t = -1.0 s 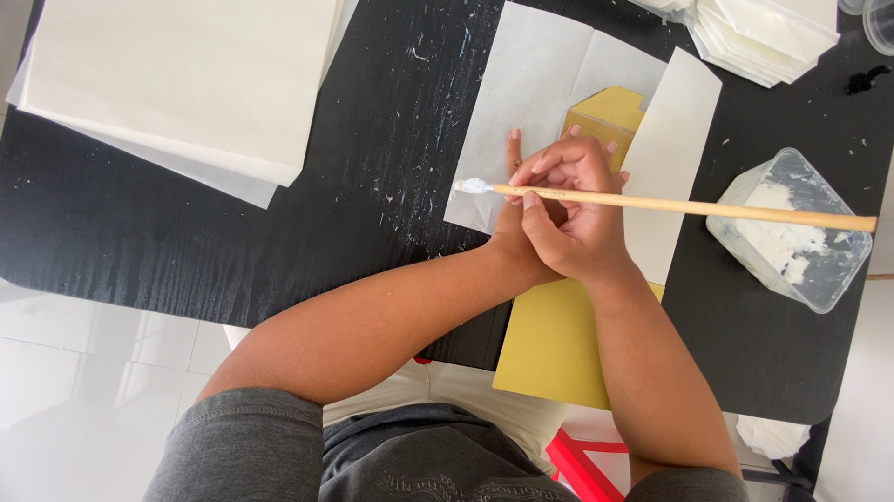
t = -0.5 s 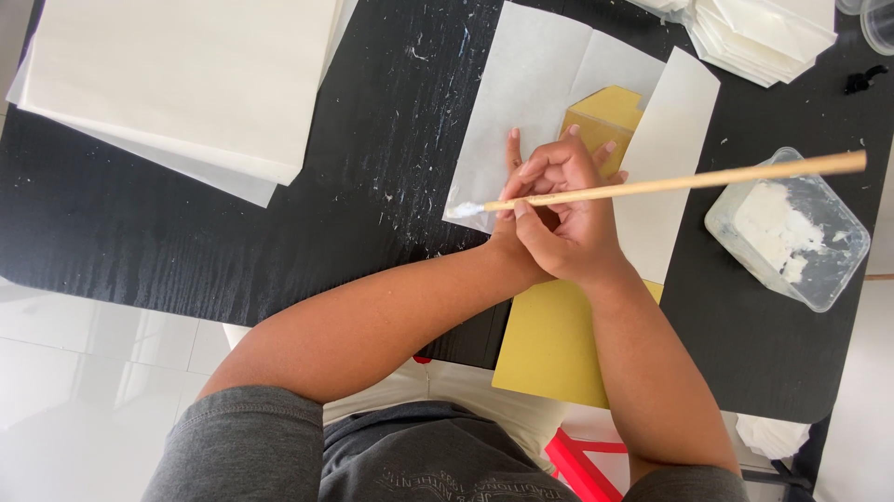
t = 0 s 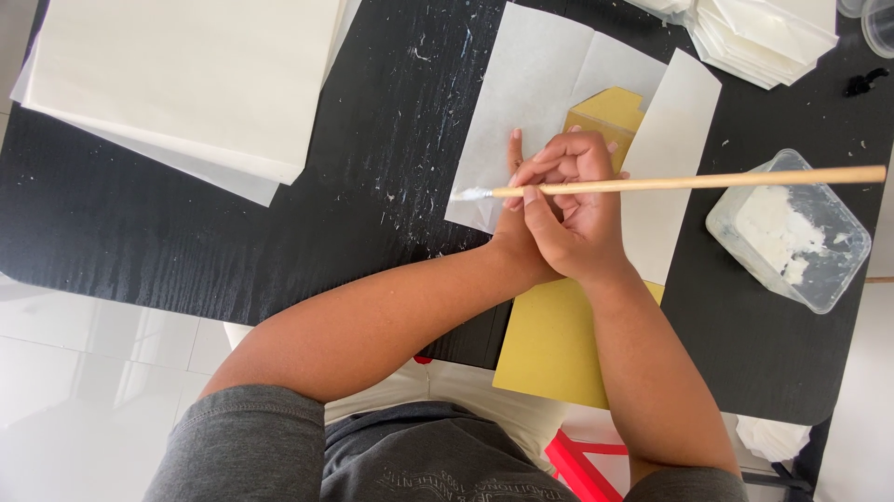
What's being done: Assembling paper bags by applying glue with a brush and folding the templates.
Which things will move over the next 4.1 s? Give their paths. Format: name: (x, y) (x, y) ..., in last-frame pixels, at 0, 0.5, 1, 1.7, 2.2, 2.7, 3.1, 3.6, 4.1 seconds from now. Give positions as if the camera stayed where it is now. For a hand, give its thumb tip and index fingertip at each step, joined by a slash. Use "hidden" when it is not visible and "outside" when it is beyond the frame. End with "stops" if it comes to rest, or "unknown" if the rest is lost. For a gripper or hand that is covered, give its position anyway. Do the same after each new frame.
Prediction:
long wooden glue brush: (669, 183) (653, 183) (664, 175) (613, 78) (598, 74) (625, 65) (621, 64) (604, 71) (621, 69)
left hand: (530, 188)/(592, 160) (521, 189)/(555, 164) (534, 181)/(582, 141) (607, 238)/(586, 172) (611, 247)/(613, 184) (607, 251)/(590, 199) stops
right hand: (526, 193)/(542, 167) (522, 192)/(539, 165) (525, 187)/(541, 158) (517, 123)/(530, 100) (505, 133)/(506, 106) (520, 127)/(515, 92) stops

